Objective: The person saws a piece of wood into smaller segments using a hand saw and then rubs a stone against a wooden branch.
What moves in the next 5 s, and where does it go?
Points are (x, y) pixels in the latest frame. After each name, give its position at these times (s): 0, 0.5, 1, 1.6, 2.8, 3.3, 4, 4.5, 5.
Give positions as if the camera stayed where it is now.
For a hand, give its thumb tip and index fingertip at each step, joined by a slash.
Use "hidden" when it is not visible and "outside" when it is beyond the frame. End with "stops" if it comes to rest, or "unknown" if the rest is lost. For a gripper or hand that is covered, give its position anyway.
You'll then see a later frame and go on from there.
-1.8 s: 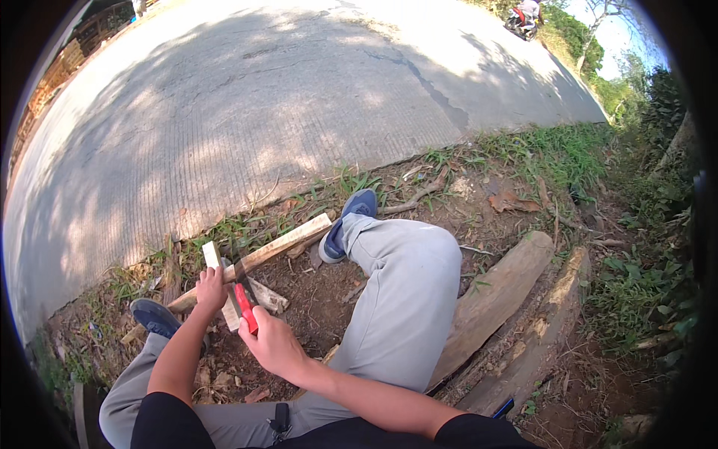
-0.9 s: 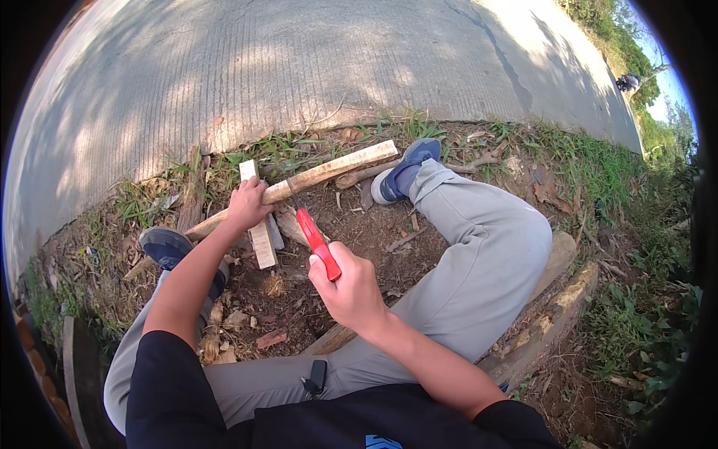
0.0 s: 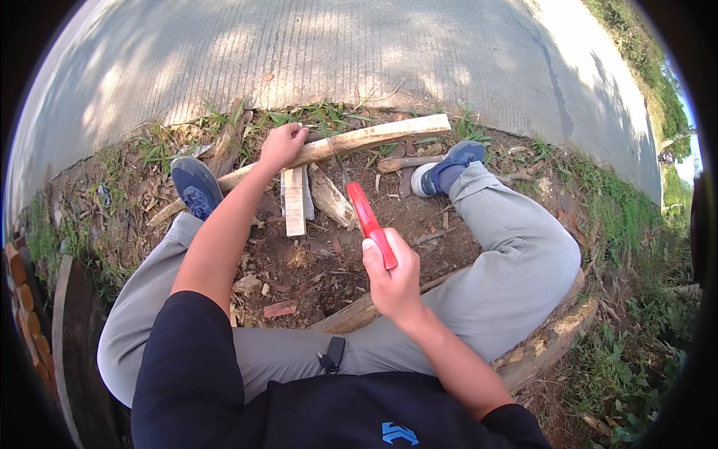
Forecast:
hand saw with red handle: (353, 189) (355, 181) (354, 181) (412, 108) (370, 78) (375, 89) (359, 204) (345, 176) (355, 177)
long curved wooden branch: (303, 154) (298, 153) (299, 156) (303, 157) (312, 144) (291, 148) stops
left hand: (306, 130)/(300, 135) (313, 123)/(308, 129) (309, 149)/(303, 143) (313, 169)/(314, 147) (316, 148)/(307, 135) (296, 124)/(293, 127) (297, 125)/(291, 128) (297, 125)/(291, 128) (293, 133)/(287, 136)
right hand: (365, 243)/(372, 251) (370, 231)/(374, 242) (363, 235)/(373, 241) (397, 153)/(413, 144) (396, 115)/(389, 110) (384, 146)/(401, 143) (376, 258)/(377, 263) (358, 228)/(363, 237) (368, 227)/(376, 233)

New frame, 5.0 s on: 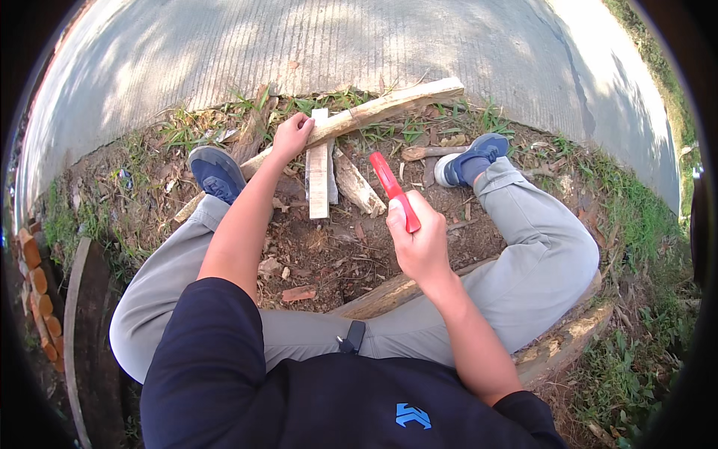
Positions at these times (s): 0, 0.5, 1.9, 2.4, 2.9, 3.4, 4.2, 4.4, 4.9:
hand saw with red handle: (376, 158) (373, 156) (361, 177) (354, 173) (357, 162) (362, 167) (373, 184) (378, 182) (380, 213)
long curved wooden branch: (313, 132) (341, 142) (308, 136) (304, 138) (302, 133) (304, 139) (308, 149) stops
left hand: (313, 119)/(307, 123) (245, 88)/(245, 78) (303, 153)/(302, 132) (305, 150)/(304, 136) (303, 147)/(303, 130) (303, 151)/(304, 134) (301, 162)/(302, 144) (302, 162)/(303, 146) (302, 130)/(296, 142)
right hand: (388, 208)/(396, 215) (385, 188)/(386, 200) (366, 219)/(379, 238) (364, 216)/(376, 238) (369, 208)/(380, 234) (376, 217)/(392, 245) (392, 241)/(407, 265) (396, 238)/(412, 263) (382, 268)/(391, 288)

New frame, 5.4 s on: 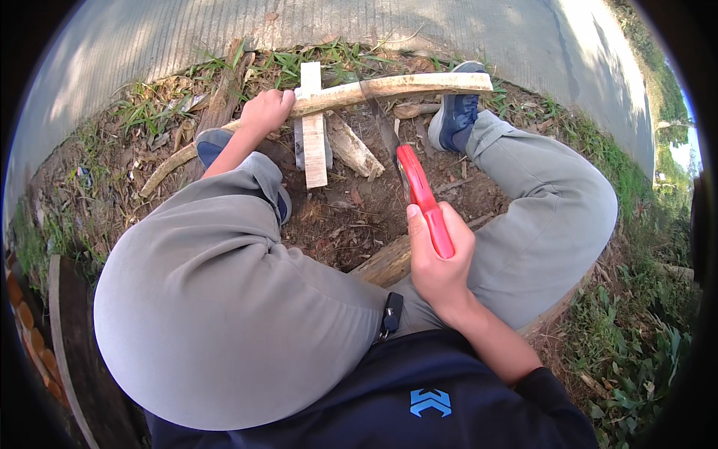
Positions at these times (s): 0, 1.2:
hand saw with red handle: (402, 152) (374, 143)
left hand: (284, 102)/(282, 100) (293, 86)/(283, 100)
right hand: (407, 209)/(419, 232) (379, 205)/(390, 212)

